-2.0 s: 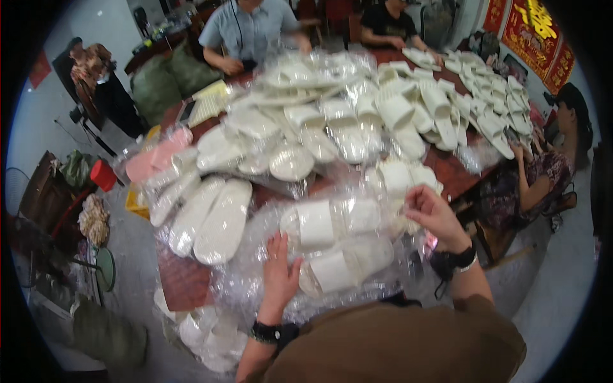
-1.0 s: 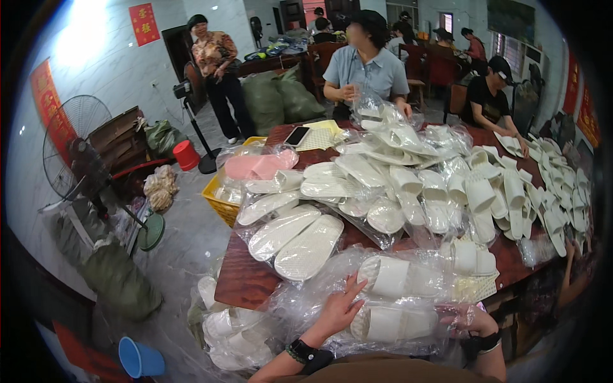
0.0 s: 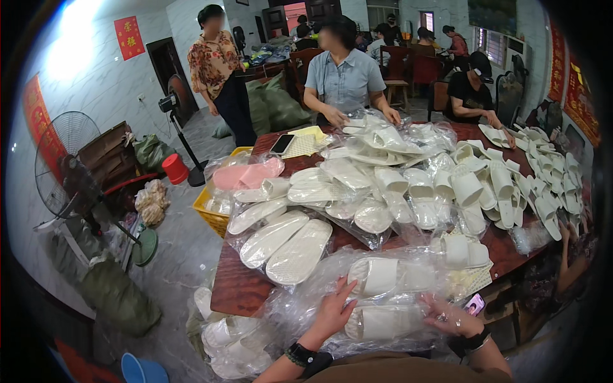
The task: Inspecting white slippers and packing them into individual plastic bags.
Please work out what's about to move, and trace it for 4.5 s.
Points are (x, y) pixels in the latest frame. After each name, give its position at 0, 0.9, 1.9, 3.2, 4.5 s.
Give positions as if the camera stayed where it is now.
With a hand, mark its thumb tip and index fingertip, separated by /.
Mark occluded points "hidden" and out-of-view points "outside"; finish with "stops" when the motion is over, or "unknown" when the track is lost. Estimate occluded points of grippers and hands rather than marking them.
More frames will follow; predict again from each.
pair of white slippers: (393, 299) (393, 299) (387, 300) (425, 302) (393, 293)
clear plastic bag: (397, 297) (402, 293) (399, 300) (381, 296) (407, 283)
left hand: (356, 303)/(355, 282) (352, 303)/(350, 282) (350, 303)/(349, 281) (356, 337)/(354, 283) (329, 334)/(330, 273)
right hand: (425, 326)/(423, 297) (432, 308)/(428, 294) (393, 315)/(378, 290) (428, 308)/(411, 300) (396, 306)/(385, 289)

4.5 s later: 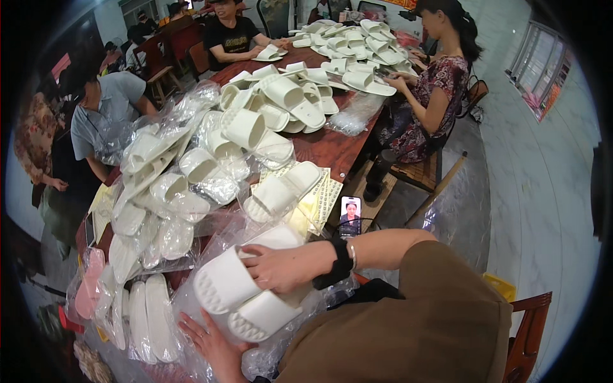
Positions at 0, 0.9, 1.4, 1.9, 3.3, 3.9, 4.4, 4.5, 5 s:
left hand: (257, 349)/(197, 311) (269, 328)/(214, 297) unknown
right hand: (268, 292)/(243, 289) (275, 281)/(243, 272) (296, 260)/(291, 253) (303, 268)/(299, 264) (324, 183)/(323, 181) (318, 195)/(317, 193) stops

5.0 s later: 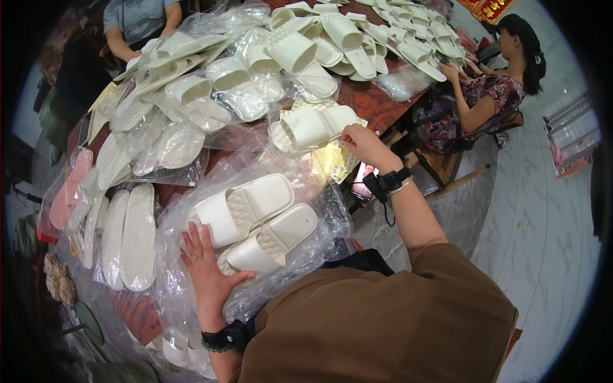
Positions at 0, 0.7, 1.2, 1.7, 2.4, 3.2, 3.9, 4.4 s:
right hand: (346, 144)/(345, 140) (348, 143)/(345, 138) (345, 144)/(346, 141) (315, 154)/(313, 150) (254, 203)/(248, 198) (244, 200)/(247, 192) (254, 237)/(247, 230) (257, 240)/(251, 237)

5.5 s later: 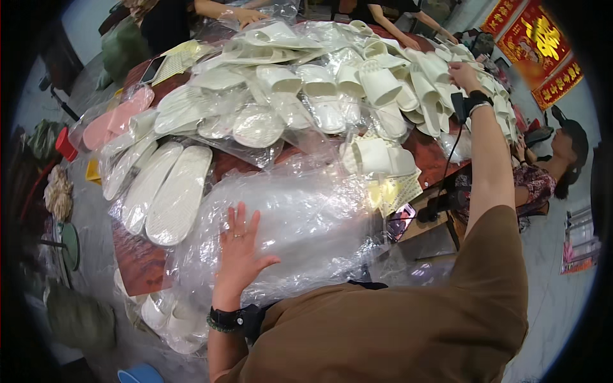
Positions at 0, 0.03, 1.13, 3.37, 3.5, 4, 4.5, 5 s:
pair of white slippers: (303, 96) (303, 96) (299, 100) (298, 233) (297, 232) (297, 232) (297, 232) (293, 238)
clear plastic bag: (305, 103) (305, 103) (304, 109) (304, 231) (306, 232) (302, 228) (299, 230) (298, 237)
left hand: (277, 262)/(255, 213) (278, 262)/(255, 213) (284, 260)/(261, 212) (252, 245)/(224, 205) (253, 245)/(225, 203) (256, 246)/(225, 204) (250, 247)/(221, 204) (251, 251)/(220, 203)
right hand: (447, 70)/(445, 66) (441, 71)/(439, 66) (291, 81)/(293, 79) (372, 243)/(377, 243) (370, 260)/(378, 263) (349, 266)/(357, 236) (375, 250)/(372, 252) (313, 259)/(298, 234)

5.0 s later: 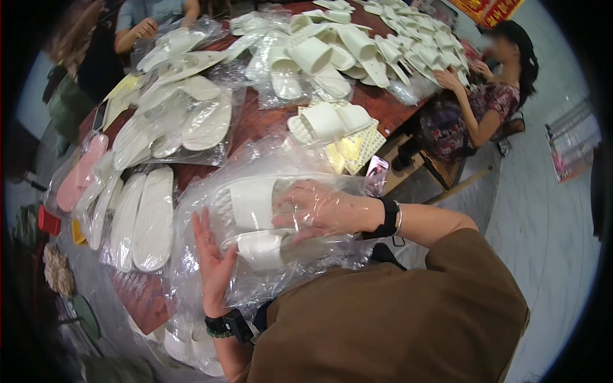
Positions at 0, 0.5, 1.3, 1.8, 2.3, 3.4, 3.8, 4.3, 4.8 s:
pair of white slippers: (268, 220) (260, 220) (316, 190) (380, 103) (254, 217) (262, 209) stops
clear plastic bag: (280, 220) (271, 217) (289, 201) (267, 210) (259, 215) stops
left hand: (237, 247)/(195, 210) (231, 243)/(197, 213) (246, 229)/(212, 208) (227, 239)/(188, 211) (215, 268)/(193, 231) unknown
right hand: (296, 236)/(271, 215) (262, 242)/(235, 225) (332, 202)/(301, 202) (406, 125)/(378, 98) (261, 221)/(230, 225) (317, 201)/(314, 194) (293, 188)/(287, 179) (273, 183)/(270, 179) (277, 183)/(274, 178)

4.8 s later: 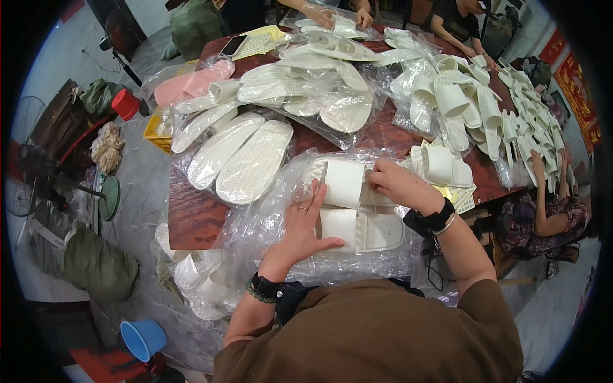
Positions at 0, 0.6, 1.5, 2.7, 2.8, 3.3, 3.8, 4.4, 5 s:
pair of white slippers: (354, 207) (354, 207) (354, 207) (354, 207) (354, 207) (354, 207) (353, 205) (379, 197) (490, 111)
right hand: (378, 192)/(377, 187) (379, 187)/(376, 181) (373, 186)/(372, 182) (403, 189)/(404, 188) (401, 189)/(402, 188) (398, 184)/(394, 177) (360, 224)/(357, 208) (393, 203)/(386, 194) (498, 107)/(500, 99)

